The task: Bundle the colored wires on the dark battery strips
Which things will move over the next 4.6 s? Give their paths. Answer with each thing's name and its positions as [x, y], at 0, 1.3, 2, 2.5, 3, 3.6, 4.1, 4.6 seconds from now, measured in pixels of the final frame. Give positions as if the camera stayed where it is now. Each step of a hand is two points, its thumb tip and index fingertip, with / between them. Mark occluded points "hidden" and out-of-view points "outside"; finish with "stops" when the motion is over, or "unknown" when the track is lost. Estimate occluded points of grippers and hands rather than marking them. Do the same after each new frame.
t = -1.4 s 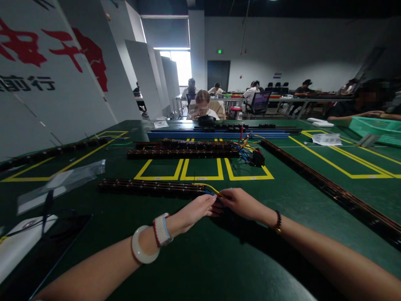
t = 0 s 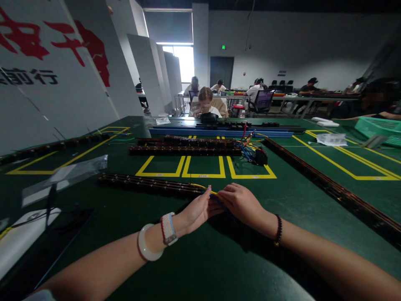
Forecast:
left hand: [213, 187]/[223, 196] [212, 190]/[223, 195] [215, 191]/[226, 196] [214, 193]/[226, 193] [214, 192]/[226, 193] [217, 194]/[222, 198] [219, 200]/[223, 201] [219, 200]/[221, 205]
right hand: [220, 198]/[220, 201] [227, 195]/[227, 197] [217, 206]/[216, 208] [218, 212]/[215, 207] [216, 212]/[214, 214] [220, 209]/[221, 211] [225, 210]/[218, 206] [219, 221]/[216, 219]

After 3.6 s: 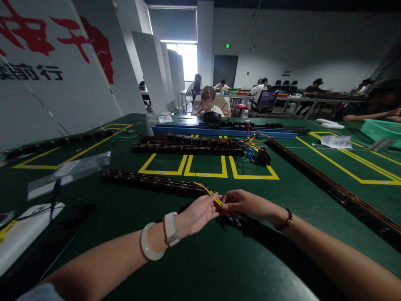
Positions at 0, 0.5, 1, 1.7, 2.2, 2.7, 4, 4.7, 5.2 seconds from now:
right hand: [222, 208]/[223, 211] [227, 210]/[220, 206] [221, 221]/[217, 219] [226, 193]/[224, 194] [233, 180]/[230, 178] [232, 181]/[230, 181] [235, 194]/[232, 194] [235, 193]/[236, 193] [220, 231]/[216, 207]

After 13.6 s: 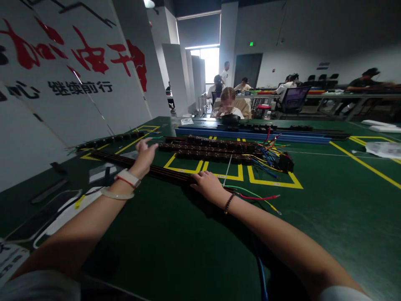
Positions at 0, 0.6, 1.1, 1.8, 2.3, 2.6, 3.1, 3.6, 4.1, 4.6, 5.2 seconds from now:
right hand: [192, 187]/[193, 179] [243, 204]/[246, 197] [244, 206]/[248, 206] [242, 199]/[238, 187] [215, 266]/[200, 241] [216, 259]/[202, 230] [247, 204]/[249, 198] [251, 207]/[252, 214] [246, 207]/[248, 215] [251, 199]/[252, 203] [249, 188]/[251, 190]

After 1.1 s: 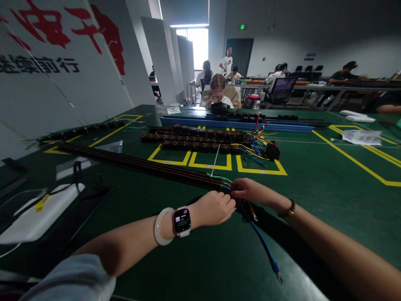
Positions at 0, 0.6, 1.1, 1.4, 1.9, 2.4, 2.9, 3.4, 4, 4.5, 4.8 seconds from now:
left hand: [234, 211]/[230, 207] [232, 212]/[234, 206] [226, 225]/[241, 217] [227, 223]/[242, 216] [234, 199]/[234, 200] [235, 191]/[241, 196] [233, 189]/[237, 194] [231, 190]/[238, 192] [229, 190]/[231, 198] [230, 189]/[233, 196] [228, 192]/[236, 198]
right hand: [231, 195]/[235, 195] [229, 188]/[226, 176] [200, 257]/[184, 234] [201, 251]/[186, 223] [234, 193]/[237, 187] [238, 196]/[239, 203] [233, 196]/[236, 203] [238, 188]/[240, 191] [237, 177]/[239, 179] [242, 222]/[232, 216] [234, 179]/[234, 181]

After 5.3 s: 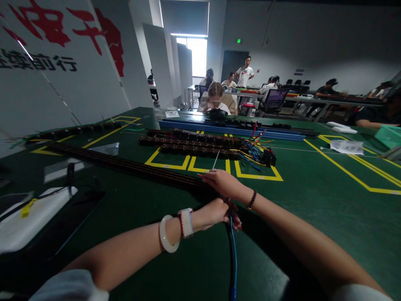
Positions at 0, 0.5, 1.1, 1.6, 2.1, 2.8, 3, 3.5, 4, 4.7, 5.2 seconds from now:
left hand: [235, 198]/[236, 209] [243, 227]/[236, 230] [227, 229]/[233, 231] unknown
right hand: [203, 180]/[204, 182] [246, 188]/[242, 191] [221, 241]/[214, 235] [207, 279]/[189, 259] [222, 244]/[208, 224] [228, 207]/[230, 186] [228, 207]/[229, 187] [230, 205]/[234, 202] [234, 201]/[238, 207] [237, 207]/[232, 204] [250, 187]/[247, 186]

